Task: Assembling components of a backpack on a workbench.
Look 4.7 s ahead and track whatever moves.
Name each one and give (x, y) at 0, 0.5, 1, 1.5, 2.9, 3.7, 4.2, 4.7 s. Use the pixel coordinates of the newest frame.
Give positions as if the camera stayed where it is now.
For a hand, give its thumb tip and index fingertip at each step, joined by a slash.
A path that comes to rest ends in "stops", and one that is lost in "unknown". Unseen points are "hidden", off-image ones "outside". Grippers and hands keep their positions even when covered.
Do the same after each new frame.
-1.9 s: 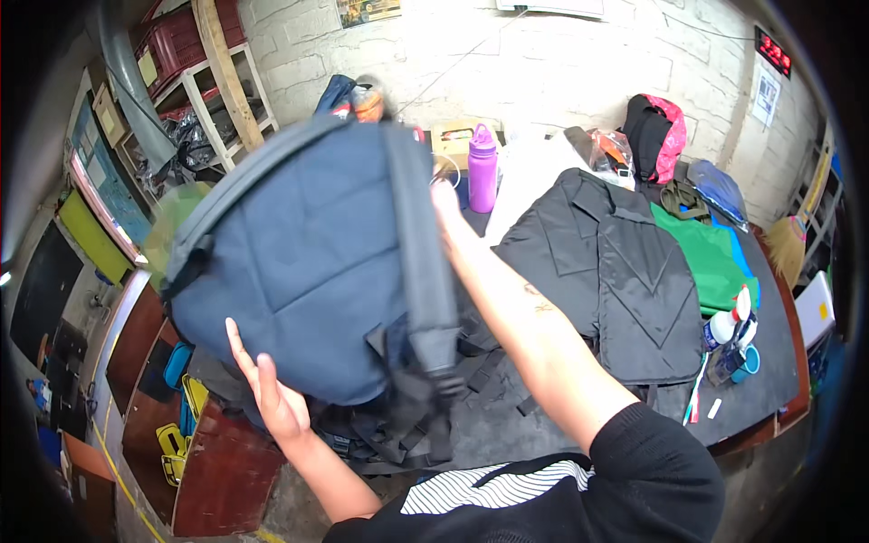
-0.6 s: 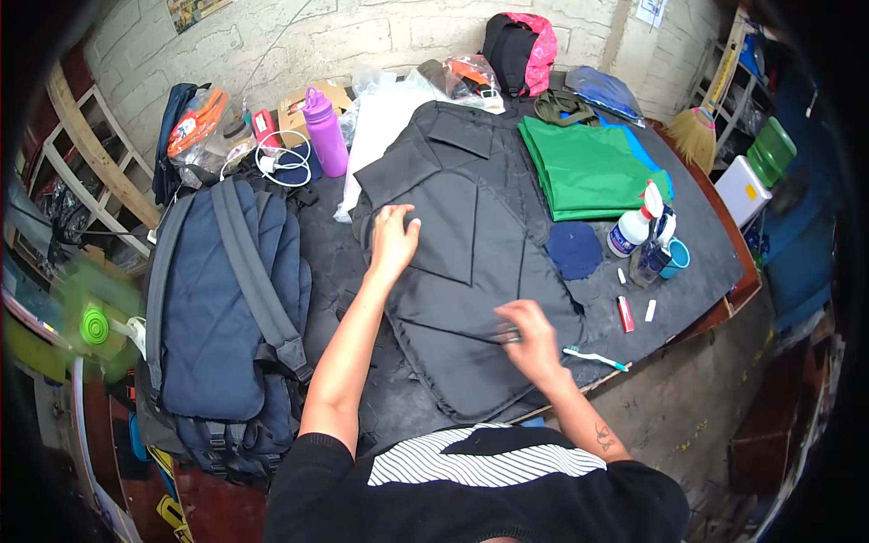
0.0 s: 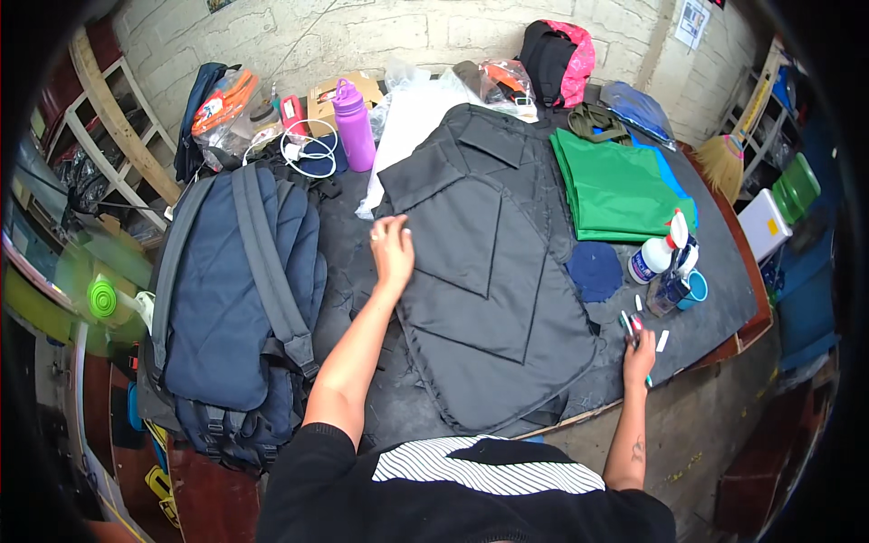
navy backpack back panel with grey straps and black lining: (486, 296) (507, 305) (508, 303) (513, 308) (511, 335) (512, 328) (516, 333) (511, 321)
green-handled thread snips: (629, 327) (498, 235) (475, 218) (480, 227) (527, 233) stops
left hand: (409, 233)/(405, 217) (439, 202)/(432, 192) (444, 202)/(435, 190) (445, 196)/(442, 185) (499, 226)/(490, 219) (491, 227)/(487, 226) (496, 225)/(491, 223) (449, 231)/(440, 237)
right hand: (631, 341)/(638, 332) (498, 242)/(505, 228) (475, 217)/(483, 213) (475, 225)/(482, 218) (512, 241)/(527, 216) (515, 234)/(525, 218) (516, 237)/(525, 220) (511, 240)/(523, 222)

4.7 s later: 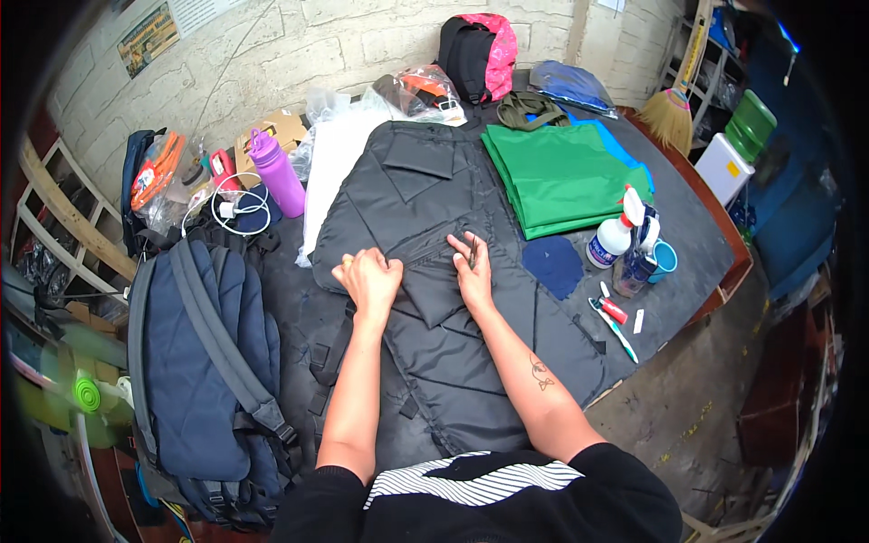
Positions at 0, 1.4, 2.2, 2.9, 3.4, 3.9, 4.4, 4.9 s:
navy backpack back panel with grey straps and black lining: (472, 339) (470, 335) (455, 343) (472, 350) (473, 318) (474, 308) (475, 313) (470, 307)
green-handled thread snips: (471, 250) (465, 209) (487, 258) (396, 250) (479, 306) (393, 257) (383, 250) (404, 332)
left hand: (388, 264)/(381, 272) (445, 191)/(441, 193) (381, 246)/(383, 256) (382, 238)/(377, 239) (380, 236)/(374, 238) (353, 237)/(358, 250) (353, 238)/(358, 244) (381, 322)/(384, 325)
right hand: (456, 256)/(465, 234) (463, 211)/(474, 205) (458, 276)/(490, 237) (397, 250)/(408, 242) (454, 324)/(481, 286) (395, 264)/(400, 248) (379, 249)/(386, 244) (409, 337)/(413, 328)

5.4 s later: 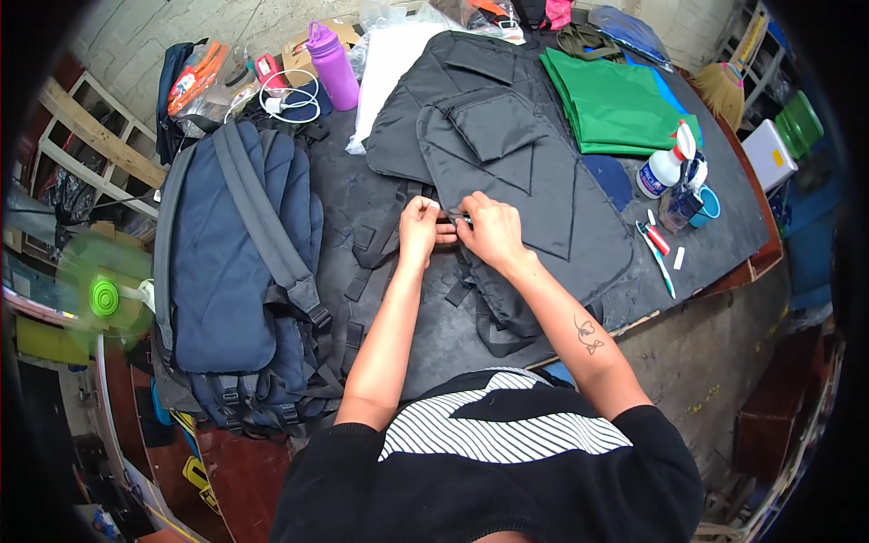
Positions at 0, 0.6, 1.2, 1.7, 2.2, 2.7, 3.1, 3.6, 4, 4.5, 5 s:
navy backpack back panel with grey straps and black lining: (524, 204) (520, 201) (510, 166) (511, 166) (513, 165) (511, 166) (513, 166) (517, 170) (517, 170) (518, 169) (513, 180)
green-handled thread snips: (460, 220) (534, 267) (491, 258) (485, 249) (482, 247) (483, 255) (480, 249) (608, 241) (584, 255) (635, 233) (613, 236)
left hand: (436, 201)/(438, 208) (474, 260)/(471, 264) (463, 227)/(466, 235) (461, 229)/(465, 235) (464, 232)/(468, 237) (463, 233)/(466, 238) (460, 234)/(464, 238) (499, 238)/(500, 244) (490, 233)/(499, 225) (517, 273)/(515, 269) (506, 274)/(499, 266)
right hand: (462, 220)/(468, 212) (525, 270)/(533, 257) (490, 240)/(490, 243) (484, 236)/(489, 236) (480, 231)/(488, 236) (479, 234)/(488, 242) (477, 230)/(488, 241) (620, 216)/(612, 219) (576, 249)/(587, 237) (624, 234)/(635, 229) (600, 245)/(604, 241)

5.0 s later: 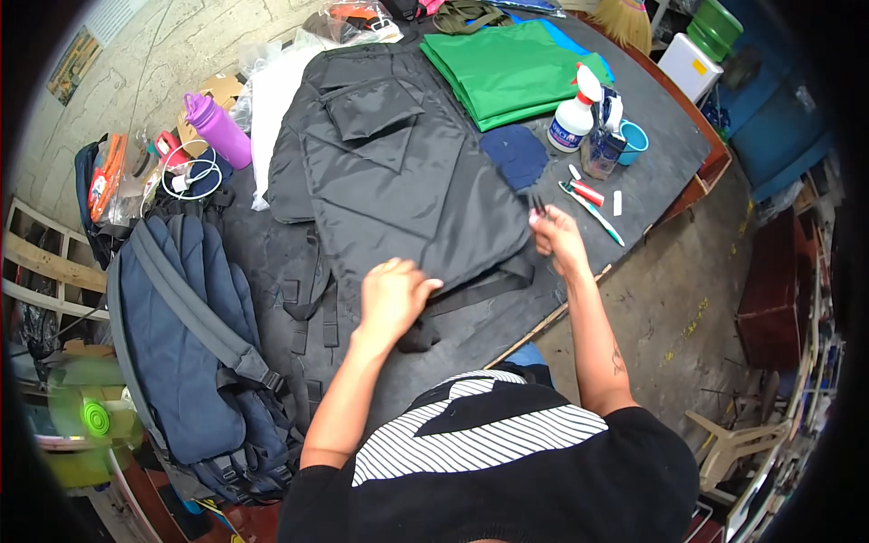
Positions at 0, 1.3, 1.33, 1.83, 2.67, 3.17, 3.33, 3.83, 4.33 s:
navy backpack back panel with grey straps and black lining: (410, 190) (409, 200) stops
green-handled thread snips: (538, 208) (543, 231) (543, 237) (533, 228) (539, 213) (539, 215) (529, 216) (520, 208) (520, 207)
left hand: (434, 286)/(424, 279) (522, 210)/(517, 209) (521, 209)/(516, 208) (520, 210)/(515, 212) (524, 206)/(518, 209) (531, 268)/(514, 208) (515, 277)/(514, 218) (516, 278)/(522, 228) (516, 279)/(521, 228)
right hand: (526, 221)/(530, 215) (544, 235)/(553, 222) (540, 240)/(549, 227) (537, 237)/(543, 228) (540, 218)/(546, 212) (539, 194)/(536, 198) (523, 194)/(520, 200) (517, 199)/(521, 203) (516, 199)/(521, 206)

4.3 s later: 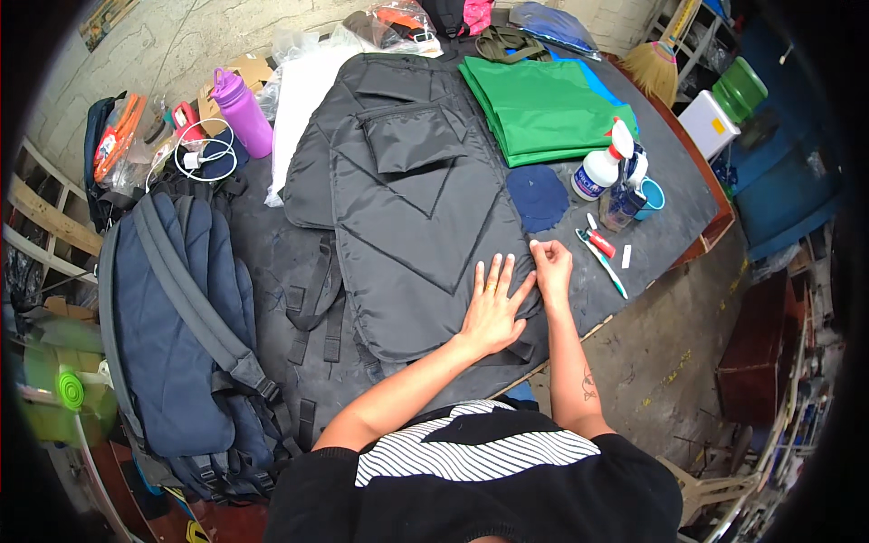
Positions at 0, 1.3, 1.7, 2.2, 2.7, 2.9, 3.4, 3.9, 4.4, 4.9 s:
navy backpack back panel with grey straps and black lining: (429, 231) (404, 289) (399, 284) (406, 284) (404, 284) (406, 284) (411, 270) (411, 279) (482, 253) (464, 230)
green-handled thread snips: (535, 250) (504, 260) (489, 239) (490, 245) (459, 179) (457, 177) (503, 190) (468, 231) (466, 155) (478, 232)
left hand: (521, 320)/(535, 273) (486, 226)/(480, 224) (482, 212)/(483, 213) (438, 161)/(444, 161) (449, 149)/(444, 152) (448, 143)/(439, 149) (309, 181)/(306, 175) (330, 268)/(323, 260) (431, 283)/(428, 243) (348, 280)/(348, 252)
right hand: (532, 242)/(535, 250) (502, 252)/(500, 251) (487, 242)/(485, 242) (468, 264)/(471, 242) (458, 173)/(458, 176) (451, 174)/(454, 175) (480, 204)/(485, 189) (458, 237)/(461, 208) (464, 183)/(453, 155) (521, 178)/(521, 167)

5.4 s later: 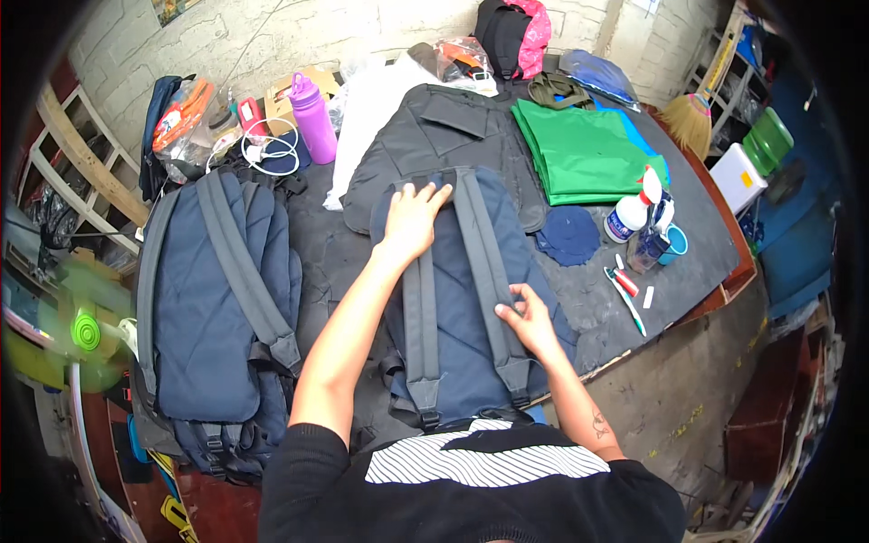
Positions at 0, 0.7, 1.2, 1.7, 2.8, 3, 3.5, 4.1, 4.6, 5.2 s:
navy backpack back panel with grey straps and black lining: (464, 292) (464, 294) (464, 295) (475, 295) (492, 250) (497, 258) (502, 256) (503, 257) (487, 245) (476, 220)
green-handled thread snips: (517, 307) (507, 314) (493, 216) (511, 174) (496, 200) (469, 178) (437, 160) (439, 161) (501, 184) (498, 254)
left hand: (428, 219)/(447, 192) (455, 219)/(451, 213) (454, 174)/(449, 173) (445, 141)/(449, 146) (408, 163)/(412, 148) (419, 162)/(419, 159) (419, 157)/(418, 161) (422, 155)/(419, 158) (423, 180)/(416, 186) (407, 213)/(412, 221)
right hand: (499, 311)/(511, 293) (494, 316)/(509, 300) (491, 224)/(502, 210) (509, 174)/(522, 167) (484, 205)/(489, 193) (460, 181)/(466, 167) (439, 169)/(443, 162) (440, 166)/(447, 162) (486, 186)/(503, 170) (497, 260)/(504, 240)

